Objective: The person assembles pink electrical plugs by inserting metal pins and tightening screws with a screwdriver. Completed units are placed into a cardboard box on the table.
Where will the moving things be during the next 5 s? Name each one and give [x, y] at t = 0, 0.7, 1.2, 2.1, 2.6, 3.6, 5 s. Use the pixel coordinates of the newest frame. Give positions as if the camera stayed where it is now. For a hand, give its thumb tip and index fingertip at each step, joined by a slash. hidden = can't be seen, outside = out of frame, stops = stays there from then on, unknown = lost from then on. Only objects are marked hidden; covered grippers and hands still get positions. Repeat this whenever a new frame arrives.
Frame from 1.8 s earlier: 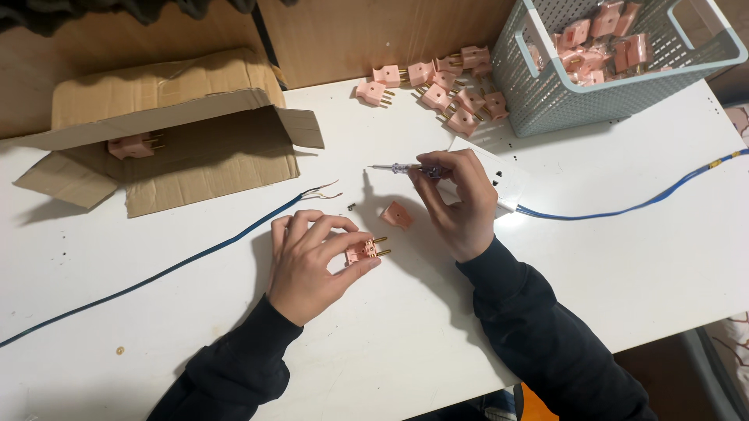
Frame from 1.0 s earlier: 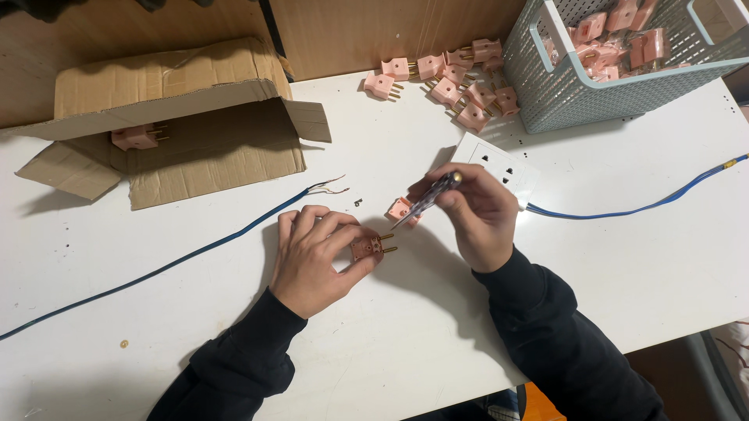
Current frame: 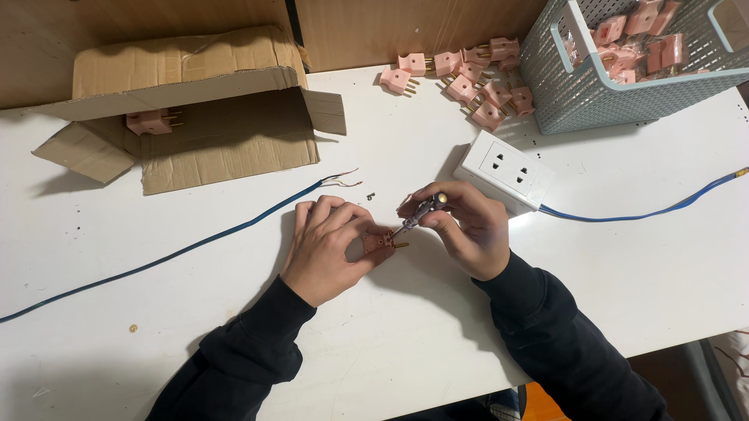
clear-handled tester screwdriver: [414, 219] [408, 222] [407, 227] [408, 227] [410, 229] [404, 224] [411, 161]
left hand: [391, 252]/[376, 239] [391, 254]/[376, 242] [391, 254]/[378, 239] [389, 254]/[374, 242] [389, 253]/[373, 243] [390, 253]/[372, 243] [384, 257]/[380, 214]
right hand: [419, 216]/[416, 194] [420, 216]/[401, 201] [407, 228]/[408, 212] [420, 223]/[400, 211] [406, 226]/[402, 210] [411, 222]/[398, 202] [428, 183]/[420, 173]

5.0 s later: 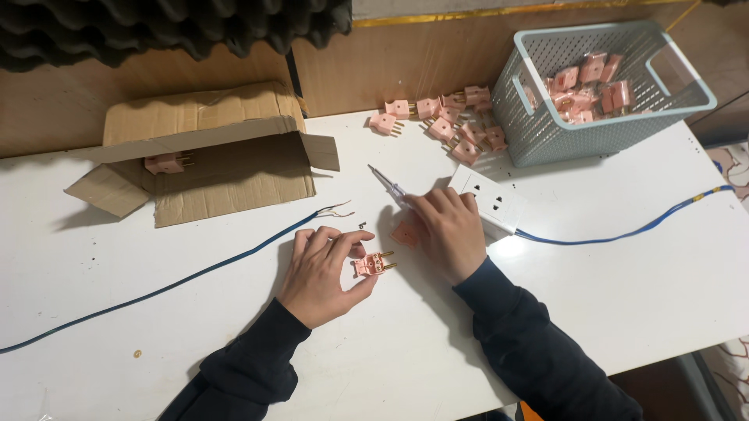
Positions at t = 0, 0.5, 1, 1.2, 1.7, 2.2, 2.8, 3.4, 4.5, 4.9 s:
pink plug body with brass pins: [370, 265] [365, 265] [365, 267] [366, 268] [366, 266] [366, 260] [334, 223] [333, 224] [365, 256] [366, 251]
pink plug cover: [406, 235] [392, 241] [353, 263] [356, 264] [356, 266] [357, 259] [323, 223] [320, 225] [354, 256] [355, 253]
tiny metal nut: [360, 227] [360, 227] [360, 227] [360, 227] [360, 227] [360, 227] [360, 227] [360, 227] [368, 242] hidden
left hand: [375, 278]/[371, 239] [357, 279]/[361, 239] [355, 277]/[359, 236] [355, 277]/[357, 235] [359, 275]/[357, 232] [359, 269]/[358, 243] [332, 233]/[322, 226] [336, 231]/[322, 226] [352, 250]/[361, 253] [359, 249]/[367, 243]
right hand: [414, 210]/[407, 201] [394, 244]/[397, 226] [374, 269]/[371, 247] [380, 275]/[372, 251] [380, 278]/[369, 254] [376, 281]/[368, 248] [381, 231]/[375, 224] [365, 235]/[365, 229] [371, 251]/[371, 236] [372, 242]/[371, 221]

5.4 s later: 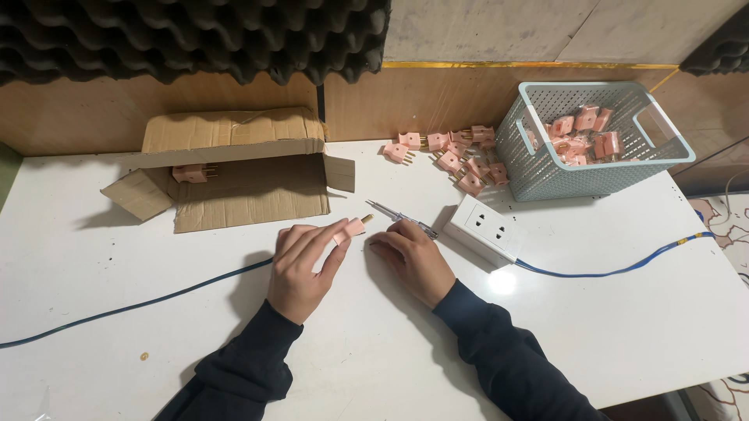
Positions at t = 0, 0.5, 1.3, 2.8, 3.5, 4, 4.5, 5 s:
clear-handled tester screwdriver: [400, 219] [400, 219] [400, 219] [387, 250] [388, 252] stops
pink plug body with brass pins: [350, 229] [362, 236] [372, 245] [339, 225] [339, 227] [338, 233] [345, 243] [356, 249]
pink plug cover: [350, 228] [362, 236] [372, 245] [339, 225] [340, 227] [339, 233] [347, 243] [358, 250]
small dark screw: [370, 242] [380, 241] [376, 251] [344, 228] hidden hidden hidden hidden
left hand: [348, 240]/[347, 222] [363, 245]/[362, 232] [373, 263]/[373, 242] [340, 236]/[341, 229] [340, 243]/[332, 230] [340, 244]/[331, 232] [343, 249]/[335, 252] [343, 254]/[342, 267]
right hand: [377, 247]/[375, 238] [385, 245]/[385, 242] [382, 246]/[391, 241] [397, 257]/[395, 252] [390, 265]/[406, 256] [388, 263]/[397, 259] [392, 259]/[393, 256] [399, 259]/[384, 260]

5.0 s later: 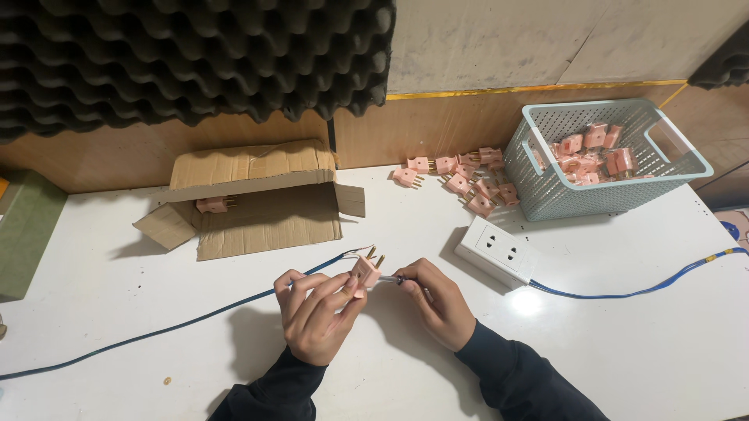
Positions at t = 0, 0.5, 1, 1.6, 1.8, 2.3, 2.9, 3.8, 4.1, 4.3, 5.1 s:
clear-handled tester screwdriver: [396, 280] [404, 286] [404, 286] [399, 291] [405, 287] [405, 284] [408, 288] [402, 263] stops
pink plug body with brass pins: [365, 272] [376, 280] [379, 283] [380, 285] [380, 287] [375, 283] [369, 280] [369, 269] [385, 279] [386, 261] [236, 212]
pink plug cover: [367, 274] [379, 281] [381, 284] [382, 287] [383, 288] [378, 284] [372, 281] [370, 270] [385, 280] [386, 262] [236, 213]
left hand: [353, 277]/[351, 291] [362, 286]/[360, 295] [367, 290]/[363, 295] [365, 290]/[364, 297] [368, 290]/[365, 298] [363, 289]/[360, 296] [360, 288]/[357, 294] [353, 277]/[352, 283] [370, 282]/[374, 289] [359, 269]/[362, 252] [347, 255]/[331, 230]
right hand: [408, 282]/[394, 283] [397, 300]/[402, 281] [399, 292]/[404, 286] [408, 292]/[393, 295] [400, 294]/[403, 288] [404, 289]/[404, 283] [402, 296]/[402, 293] [417, 271]/[404, 255] [402, 282]/[386, 260] [383, 275]/[383, 248] [218, 223]/[220, 208]

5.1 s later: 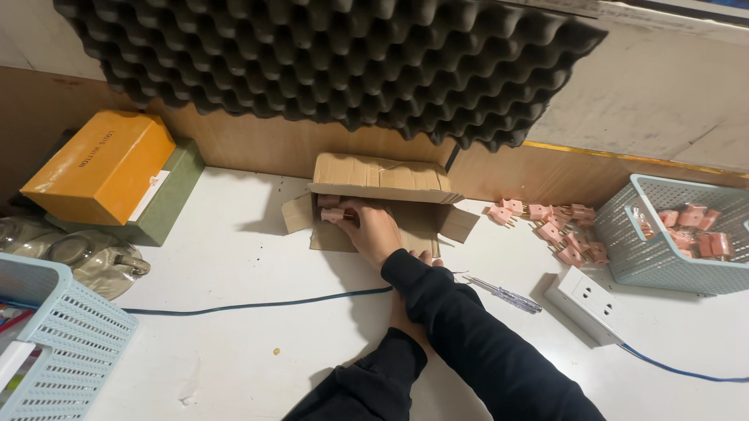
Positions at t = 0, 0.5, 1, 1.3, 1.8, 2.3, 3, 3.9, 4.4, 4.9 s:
clear-handled tester screwdriver: [504, 294] [504, 294] [504, 294] [504, 294] [504, 294] [504, 294] [517, 303] [517, 298] [513, 310] [562, 310]
pink plug body with brass pins: [332, 215] [330, 206] [309, 209] stops
pink plug cover: [332, 216] [330, 207] [309, 210] stops
pink two-pin plug: [570, 255] [570, 255] [570, 255] [570, 255] [568, 257] [604, 266] [494, 302] [500, 322] [493, 319] [490, 320]
left hand: [431, 279]/[418, 251] [380, 313]/[368, 287] [411, 317]/[400, 286] [445, 305]/[435, 271] [459, 299]/[445, 267] [495, 317]/[489, 284] [490, 312]/[485, 294] [472, 327]/[484, 339] [500, 333]/[483, 304] [493, 335]/[495, 307]
right hand: [339, 222]/[341, 209] [334, 209]/[337, 197] [326, 229]/[329, 220] [459, 291]/[444, 284] [563, 264]/[579, 267] [602, 274]/[596, 256] [531, 316]/[531, 286] [522, 314]/[506, 304] [519, 319]/[505, 295] [571, 308]/[565, 296]

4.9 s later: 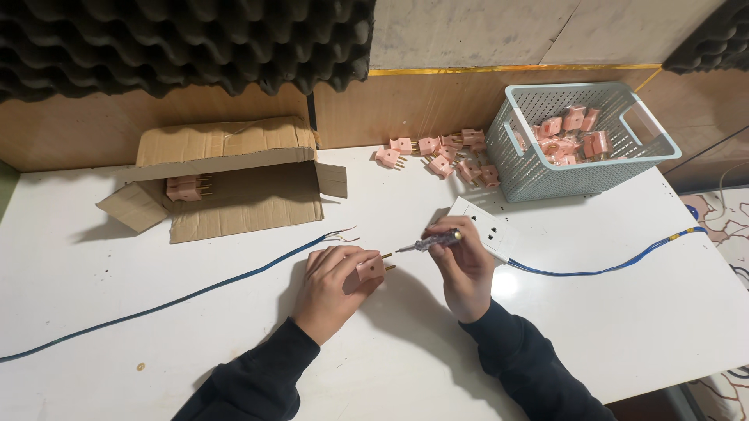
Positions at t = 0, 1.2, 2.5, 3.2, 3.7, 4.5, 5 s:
clear-handled tester screwdriver: [427, 243] [407, 263] [402, 265] [400, 268] [404, 275] [406, 274] [406, 268]
pink two-pin plug: [371, 268] [381, 286] [380, 286] [380, 286] [381, 286] [380, 283] [379, 281]
left hand: [379, 281]/[375, 253] [394, 301]/[384, 275] [392, 299]/[382, 280] [391, 299]/[382, 279] [391, 299]/[387, 278] [385, 295]/[382, 276] [385, 290]/[381, 272]
right hand: [431, 241]/[427, 229] [396, 264]/[403, 247] [392, 265]/[392, 244] [404, 266]/[390, 243] [401, 271]/[395, 257] [409, 271]/[408, 247] [407, 267]/[412, 237]

